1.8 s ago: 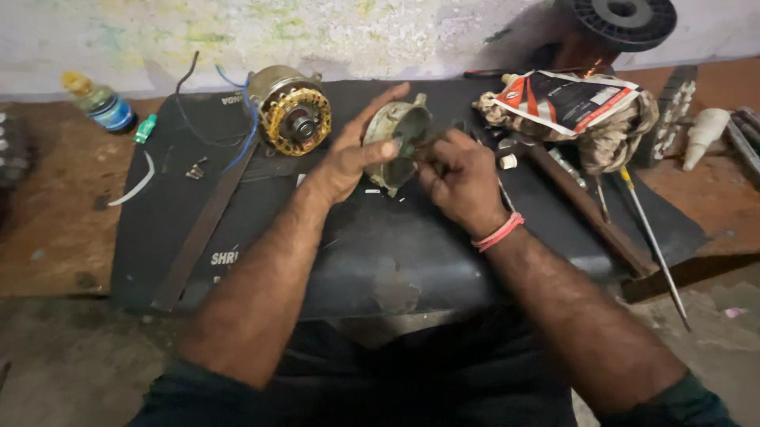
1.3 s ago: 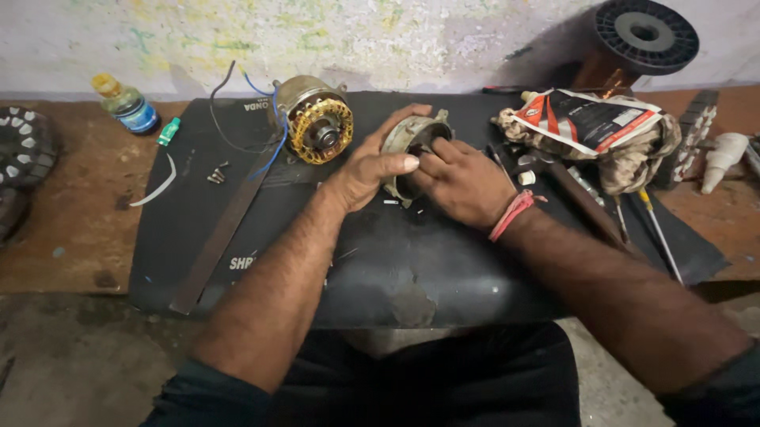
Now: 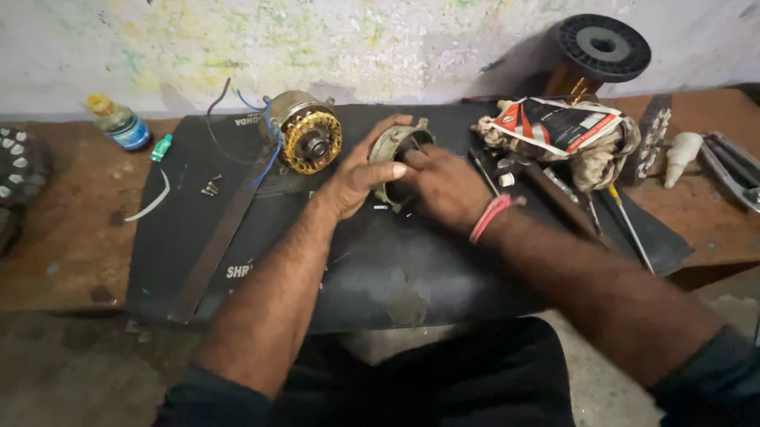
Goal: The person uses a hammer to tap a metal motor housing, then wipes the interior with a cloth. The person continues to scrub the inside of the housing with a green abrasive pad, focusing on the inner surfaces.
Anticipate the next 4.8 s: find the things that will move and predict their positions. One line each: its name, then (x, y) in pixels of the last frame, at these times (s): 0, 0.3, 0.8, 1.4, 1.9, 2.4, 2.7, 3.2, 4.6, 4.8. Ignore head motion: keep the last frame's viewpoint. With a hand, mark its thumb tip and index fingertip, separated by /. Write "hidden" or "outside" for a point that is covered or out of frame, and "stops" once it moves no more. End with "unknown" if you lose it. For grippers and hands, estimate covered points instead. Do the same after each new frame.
small green abrasive pad: hidden hidden hidden hidden (417, 158) (444, 157) (440, 159) (419, 147) hidden hidden
right hand: (407, 173)/(405, 171) (407, 158)/(404, 158) (419, 185)/(409, 171) (408, 174)/(408, 169) (431, 165)/(429, 154) (458, 167)/(461, 161) (442, 167)/(457, 165) (429, 157)/(425, 147) (406, 167)/(400, 171) (414, 190)/(405, 178)

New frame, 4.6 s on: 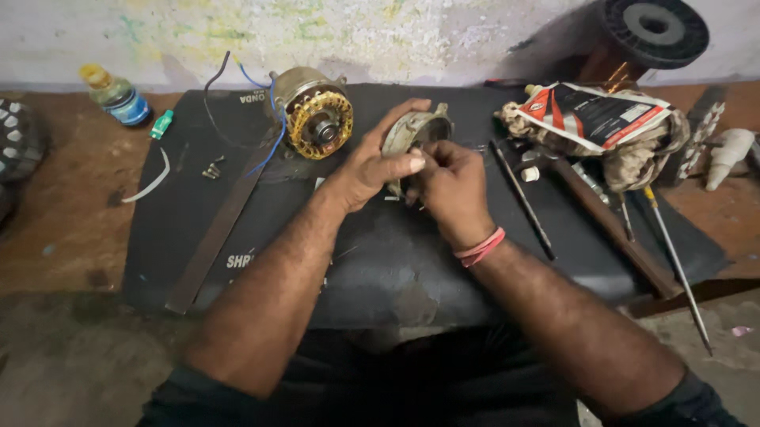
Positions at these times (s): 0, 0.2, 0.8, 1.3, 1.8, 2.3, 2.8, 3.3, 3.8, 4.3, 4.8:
right hand: (419, 160)/(412, 164) (427, 185)/(417, 172) (410, 166)/(410, 150) (415, 161)/(415, 154) (428, 182)/(418, 172) (420, 174)/(417, 166) (415, 147)/(407, 154) (420, 148)/(415, 149) (433, 184)/(415, 166) (423, 172)/(408, 161) (410, 163)/(410, 145)

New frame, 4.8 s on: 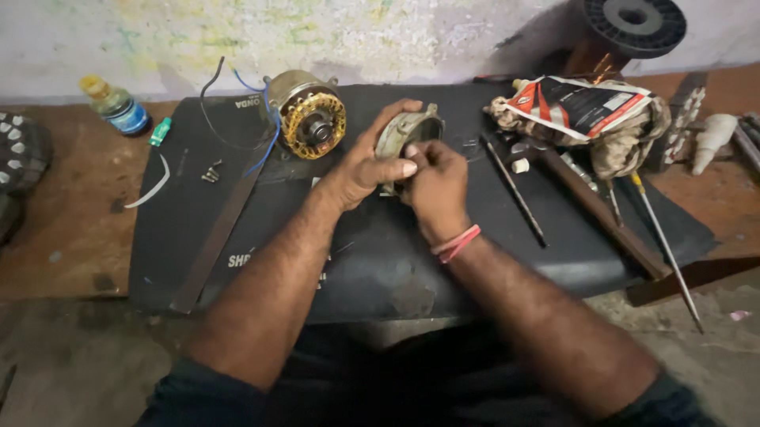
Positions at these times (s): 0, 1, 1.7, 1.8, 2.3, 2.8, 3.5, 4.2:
left hand: (407, 172)/(418, 106) (404, 166)/(412, 101) (405, 168)/(416, 104) (406, 170)/(415, 105) (406, 168)/(416, 106) (402, 167)/(411, 94) (396, 136)/(406, 107) (398, 149)/(410, 108)
right hand: (402, 160)/(401, 143) (421, 183)/(407, 166) (419, 193)/(410, 173) (409, 167)/(410, 153) (421, 182)/(408, 169) (421, 184)/(410, 159) (421, 183)/(415, 169) (403, 178)/(401, 164)

